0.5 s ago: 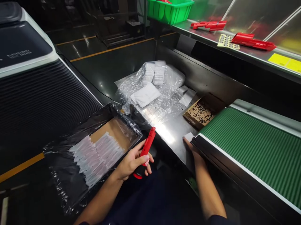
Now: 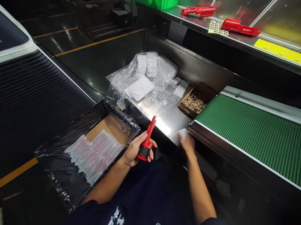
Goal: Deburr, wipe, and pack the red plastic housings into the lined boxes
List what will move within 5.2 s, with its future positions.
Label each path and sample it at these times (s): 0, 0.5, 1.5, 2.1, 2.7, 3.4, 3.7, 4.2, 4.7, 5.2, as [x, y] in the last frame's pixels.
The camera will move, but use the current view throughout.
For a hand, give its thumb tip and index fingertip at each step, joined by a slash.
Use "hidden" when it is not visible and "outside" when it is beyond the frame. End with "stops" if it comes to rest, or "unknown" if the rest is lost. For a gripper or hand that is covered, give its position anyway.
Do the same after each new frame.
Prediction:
red plastic housing with black band: [148, 139] [155, 136] [162, 143] [159, 144] [157, 144] [160, 147] [161, 147] stops
small white wiping pad: [183, 134] [181, 136] [174, 143] [180, 140] [172, 144] [177, 146] [176, 148] [184, 149] [186, 151] [178, 162]
left hand: [148, 133]/[155, 132] [155, 135]/[159, 125] [161, 139]/[161, 132] [159, 140]/[164, 134] [158, 139]/[166, 136] [159, 142]/[167, 135] [160, 143]/[167, 135] [162, 147]/[165, 135] stops

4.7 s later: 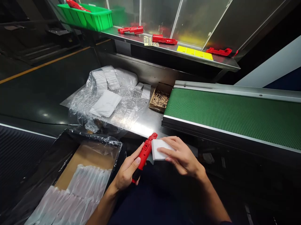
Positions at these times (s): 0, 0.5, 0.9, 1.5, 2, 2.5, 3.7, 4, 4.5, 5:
red plastic housing with black band: [144, 157] [144, 156] [143, 152] [143, 159] [145, 161] [150, 159] [141, 145] [142, 150] [111, 139] [108, 144]
small white wiping pad: [161, 149] [158, 163] [151, 159] [160, 151] [181, 139] [171, 140] [171, 144] [162, 137] [153, 136] [158, 123]
left hand: [141, 157]/[144, 143] [140, 156]/[145, 143] [140, 150]/[145, 141] [140, 155]/[149, 145] [143, 159]/[148, 147] [148, 165]/[151, 151] [139, 153]/[141, 139] [140, 155]/[144, 143] [111, 145]/[110, 136] [110, 147]/[108, 141]
right hand: [167, 156]/[157, 149] [167, 175]/[155, 166] [156, 165]/[151, 157] [162, 158]/[156, 151] [183, 151]/[180, 138] [170, 148]/[168, 139] [168, 148]/[167, 139] [159, 143]/[158, 135] [152, 138]/[152, 134] [154, 125]/[161, 120]

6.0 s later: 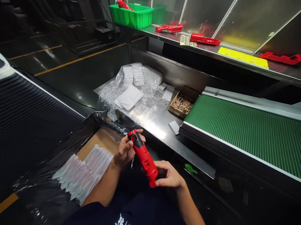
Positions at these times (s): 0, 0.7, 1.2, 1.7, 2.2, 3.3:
red plastic housing with black band: [143, 157] [143, 169] [141, 167] [138, 164] [135, 162] [142, 163]
left hand: [133, 142]/[141, 132] [159, 156]/[163, 153] [157, 154]/[161, 149] [152, 150]/[155, 146] [146, 147]/[151, 153] [156, 150]/[160, 143]
right hand: [155, 181]/[147, 158] [155, 163]/[156, 161] [155, 158]/[154, 161] [151, 153]/[150, 153] [154, 140]/[154, 143] [155, 153]/[158, 154]

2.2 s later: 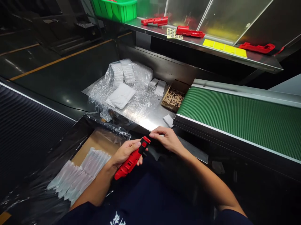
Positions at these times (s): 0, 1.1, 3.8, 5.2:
red plastic housing with black band: [133, 159] [140, 159] [165, 156] [182, 155]
white foam sleeve bag: hidden hidden [92, 86] [157, 153]
left hand: [142, 143]/[148, 148] [152, 144]/[156, 138] [88, 77]/[87, 74] [140, 134]/[144, 132]
right hand: [149, 135]/[150, 138] [152, 147]/[154, 148] [160, 161]/[160, 158] [177, 160]/[171, 155]

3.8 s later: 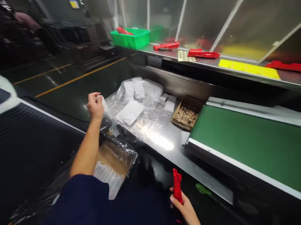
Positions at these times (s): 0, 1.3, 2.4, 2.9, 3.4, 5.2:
red plastic housing with black band: [178, 193] [200, 200] [195, 199] [193, 198] outside hidden
white foam sleeve bag: [105, 107] [168, 192] [180, 195] [180, 196] [203, 206] [190, 200]
left hand: [102, 99]/[102, 97] [149, 164]/[153, 162] [185, 224]/[175, 198] [183, 201]/[173, 190] unknown
right hand: [171, 199]/[170, 193] [193, 209]/[185, 193] unknown

